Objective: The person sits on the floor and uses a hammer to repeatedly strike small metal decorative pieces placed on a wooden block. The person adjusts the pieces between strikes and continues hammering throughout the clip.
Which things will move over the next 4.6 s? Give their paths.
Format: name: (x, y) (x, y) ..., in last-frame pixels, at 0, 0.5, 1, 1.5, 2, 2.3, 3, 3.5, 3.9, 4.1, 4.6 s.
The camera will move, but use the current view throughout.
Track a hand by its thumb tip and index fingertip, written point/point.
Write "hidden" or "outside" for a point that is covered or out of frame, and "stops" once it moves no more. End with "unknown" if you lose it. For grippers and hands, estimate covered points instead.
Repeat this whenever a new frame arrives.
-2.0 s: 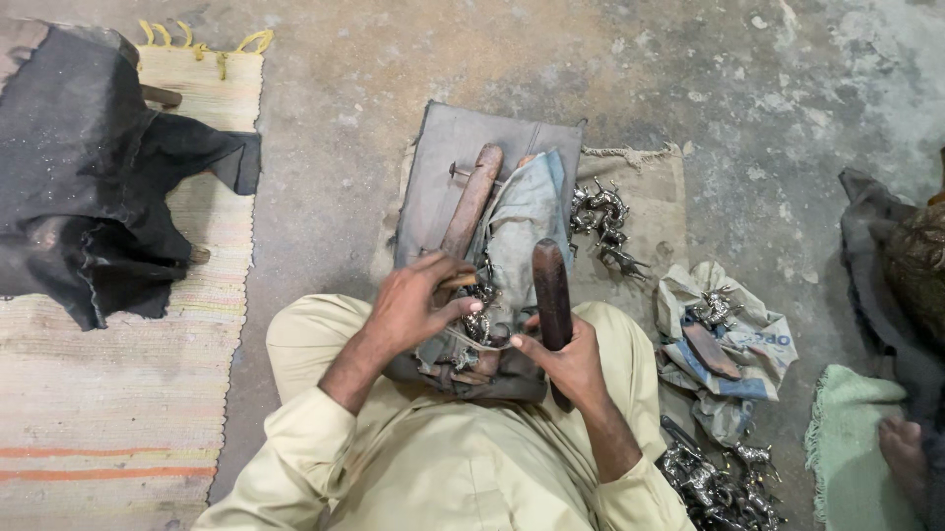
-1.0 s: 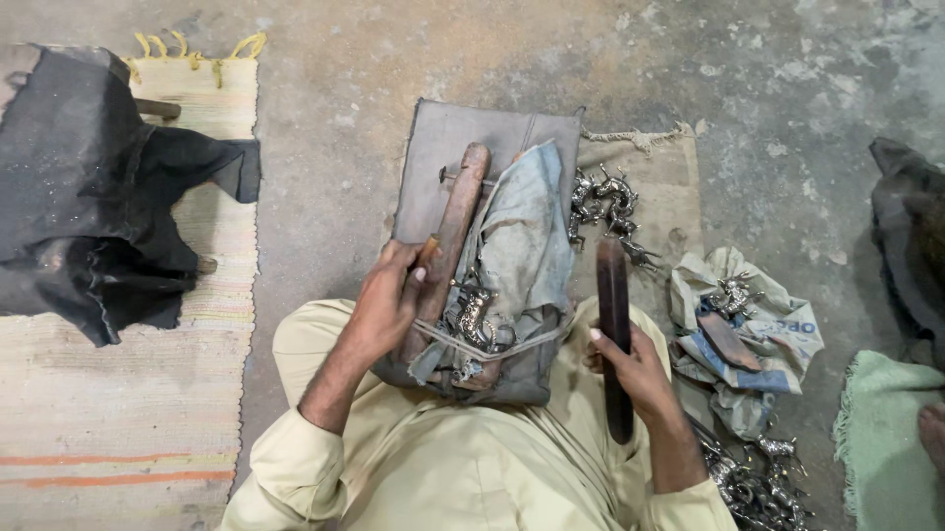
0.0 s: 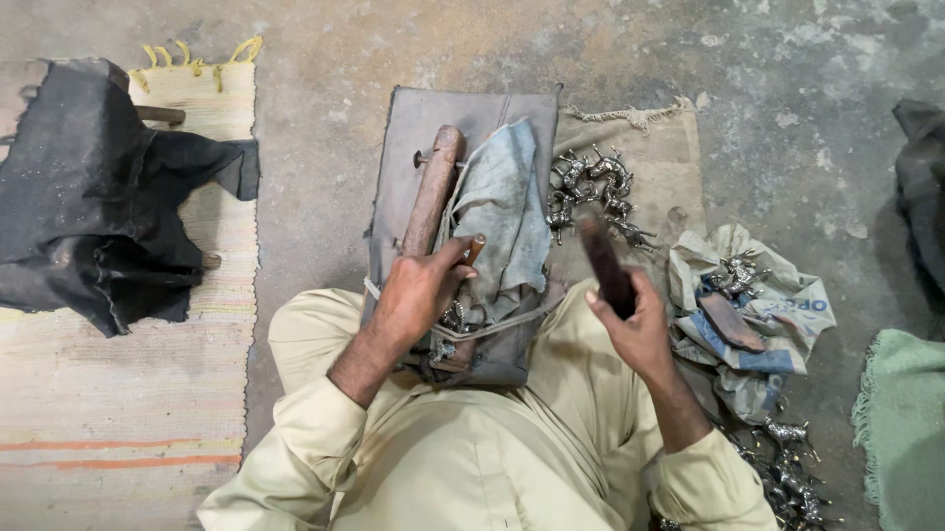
dark wooden mallet stick: (611, 277) (592, 232) (606, 246) (600, 234) (612, 206) (592, 237) (601, 228) (612, 239) (600, 218) (593, 200) (589, 196)
small orange-brown chisel: (470, 255) (479, 260) (483, 262) (485, 257) (489, 256) (460, 249) (478, 268) (477, 271) (481, 256) (484, 254) (485, 246)
left hand: (468, 272)/(470, 241) (477, 277)/(477, 251) (482, 278)/(477, 254) (487, 273)/(481, 251) (487, 275)/(486, 248) (479, 269)/(467, 235) (468, 288)/(478, 258) (473, 279)/(476, 265) (476, 275)/(479, 246) (481, 273)/(479, 246) (483, 264)/(479, 238)
right hand: (590, 297)/(606, 278) (602, 253)/(600, 223) (605, 256)/(605, 228) (605, 248)/(615, 222) (615, 244)/(615, 212) (598, 263)/(614, 242) (612, 243)/(598, 205) (615, 247)/(599, 216) (611, 238)/(597, 204) (602, 228)/(593, 193) (599, 222)/(596, 183)

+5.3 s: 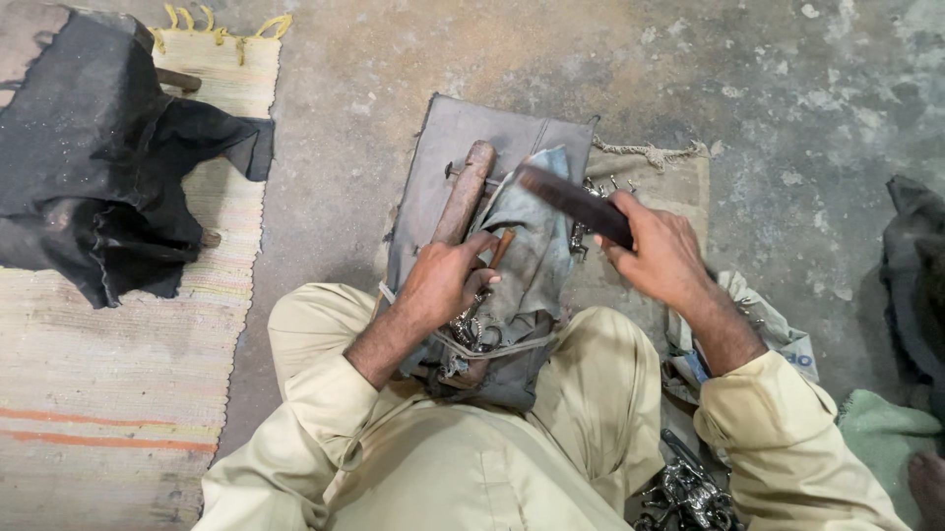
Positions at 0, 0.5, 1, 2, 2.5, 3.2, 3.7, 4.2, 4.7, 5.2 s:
dark wooden mallet stick: (601, 217) (596, 219) (601, 210) (594, 218) (584, 296) (581, 340) (605, 338) (596, 341) (598, 347) (583, 344)
small orange-brown chisel: (499, 252) (501, 252) (501, 248) (502, 253) (463, 256) (526, 293) stops
left hand: (499, 276)/(493, 243) (498, 278)/(495, 245) (495, 274)/(496, 240) (495, 279)/(498, 241) (468, 285)/(463, 254) (495, 295)/(522, 281) (499, 293)/(524, 275) (484, 289)/(524, 278) (493, 293)/(525, 281) (503, 301)/(521, 280)
right hand: (608, 248)/(614, 209) (604, 259)/(606, 227) (604, 258)/(608, 227) (601, 252)/(613, 222) (558, 320)/(564, 307) (557, 359)/(580, 340) (586, 357)/(616, 333) (585, 363)/(609, 337) (589, 363)/(617, 339) (575, 364)/(591, 341)

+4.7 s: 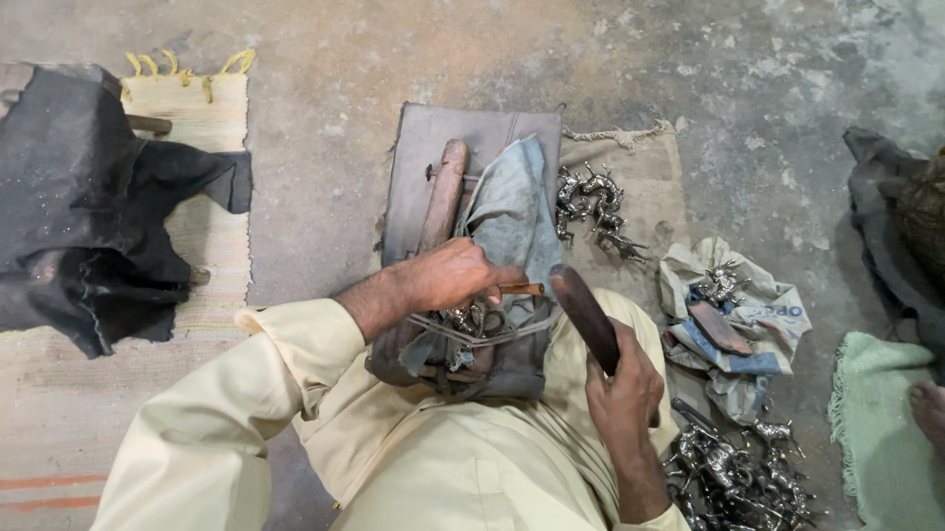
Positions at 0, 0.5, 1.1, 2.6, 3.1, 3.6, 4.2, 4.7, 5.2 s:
dark wooden mallet stick: (596, 333) (581, 333) (605, 325) (598, 325) (597, 331) (620, 317) (613, 332) (594, 329) (602, 334)
left hand: (487, 294)/(516, 278) (497, 299)/(513, 277) (497, 297)/(510, 276) (499, 306)/(514, 282) (497, 301)/(513, 278) (490, 299)/(512, 280) (490, 301)/(515, 283) (505, 301)/(514, 275) (491, 301)/(514, 285)
right hand: (591, 350)/(614, 323) (577, 353)/(589, 328) (581, 343)/(605, 315) (582, 342)/(607, 322) (596, 350)/(613, 314) (602, 336)/(627, 310) (604, 348)/(624, 315) (590, 351)/(602, 317) (599, 348)/(614, 313)

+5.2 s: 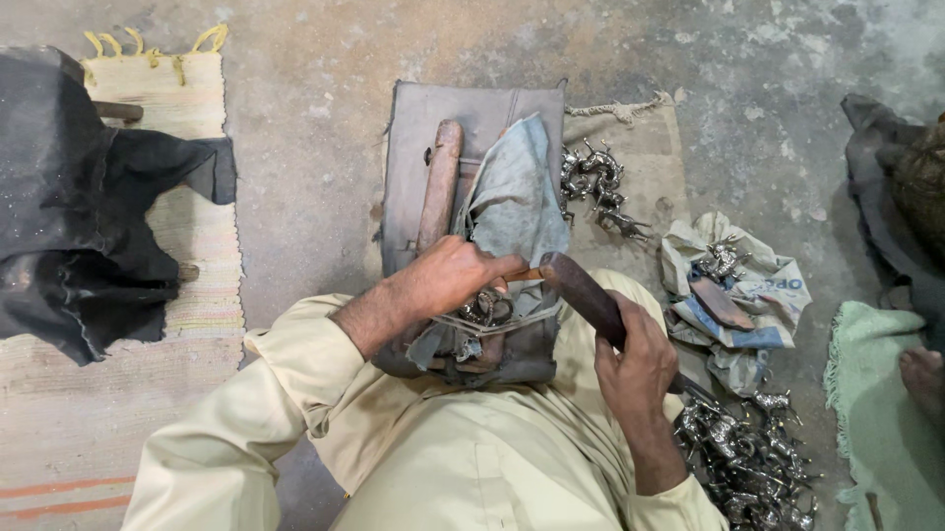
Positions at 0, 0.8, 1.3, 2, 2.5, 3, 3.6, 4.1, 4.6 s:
dark wooden mallet stick: (605, 316) (603, 314) (581, 313) (615, 278) (604, 291) (615, 287) (609, 299) (602, 296) (607, 291)
left hand: (492, 286)/(515, 270) (485, 286)/(518, 263) (499, 295)/(512, 267) (505, 296)/(515, 270) (504, 298)/(514, 272) (504, 295)/(518, 270) (502, 293)/(516, 272) (502, 288)/(508, 261) (510, 293)/(518, 268)
right hand: (602, 329)/(617, 295) (611, 339)/(608, 299) (564, 337)/(571, 322) (606, 306)/(613, 278) (609, 297)/(618, 271) (616, 301)/(630, 283) (617, 313)/(631, 294) (590, 311)/(610, 297) (616, 305)/(622, 276)

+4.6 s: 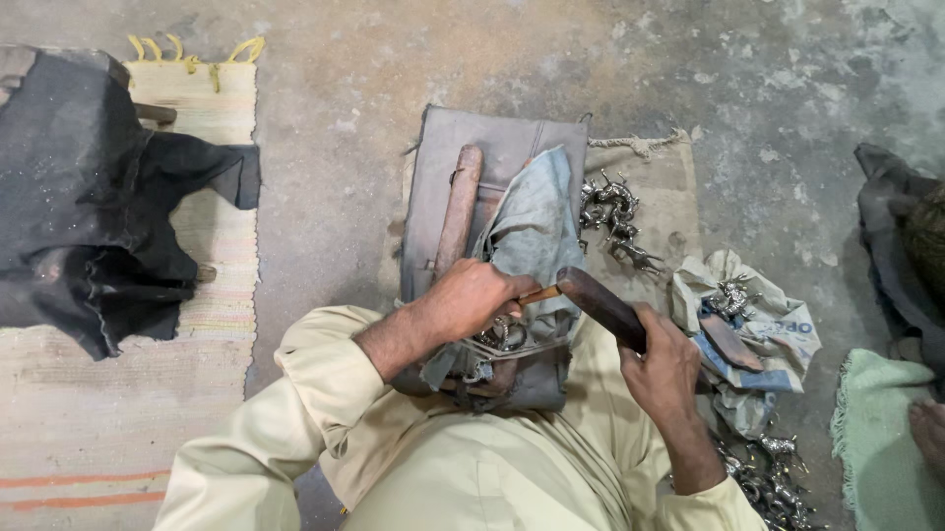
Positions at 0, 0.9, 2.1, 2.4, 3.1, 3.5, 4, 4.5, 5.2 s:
dark wooden mallet stick: (617, 319) (575, 337) (592, 320) (606, 353) (592, 314) (563, 266) (556, 228) (569, 208) (575, 176)
small orange-brown chisel: (536, 295) (451, 262) (411, 264) (399, 265) (442, 272) (438, 271) (452, 270) stops
left hand: (521, 315)/(530, 290) (451, 287)/(454, 269) (416, 282)/(425, 256) (419, 279)/(403, 255) (462, 279)/(440, 262) (458, 279)/(436, 260) (463, 281)/(450, 262) (472, 278)/(450, 267) (477, 276)/(453, 264)
right hand: (625, 334)/(632, 305) (548, 355)/(553, 350) (565, 336)/(573, 338) (580, 349)/(585, 358) (569, 336)/(572, 325) (558, 300)/(568, 278) (550, 251)/(559, 224) (569, 229)/(548, 199) (567, 185)/(545, 173)

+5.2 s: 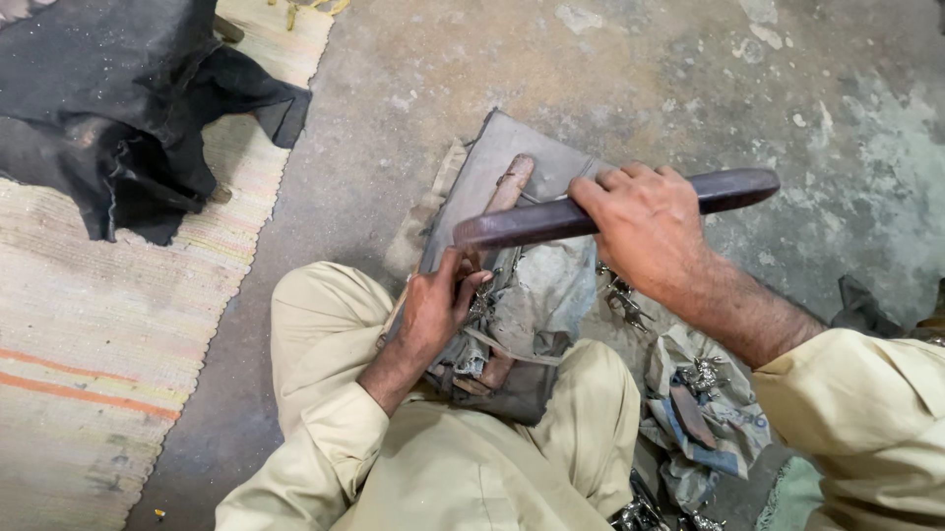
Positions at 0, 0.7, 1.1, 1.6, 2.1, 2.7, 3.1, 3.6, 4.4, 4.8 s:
dark wooden mallet stick: (613, 208) (609, 211) (586, 199) (608, 207) (587, 206) (574, 202) (573, 186) (606, 200) (611, 230) (601, 228)
small orange-brown chisel: (468, 263) (474, 261) (475, 262) (474, 263) (478, 264) (456, 259) (461, 264) (450, 263) (476, 280) (479, 281)
left hand: (485, 276)/(467, 257) (487, 277)/(471, 254) (486, 279)/(471, 255) (486, 279)/(471, 256) (488, 281)/(476, 251) (477, 274)/(461, 257) (484, 279)/(463, 267) (468, 276)/(452, 261) (484, 299)/(481, 270) (487, 300)/(476, 278)
right hand: (603, 214)/(586, 197) (601, 221)/(590, 200) (599, 229)/(584, 194) (596, 224)/(576, 193) (595, 226)/(583, 195) (574, 218)/(555, 187) (563, 194)/(544, 182) (601, 220)/(575, 194) (608, 246)/(587, 218) (609, 252)/(592, 218)

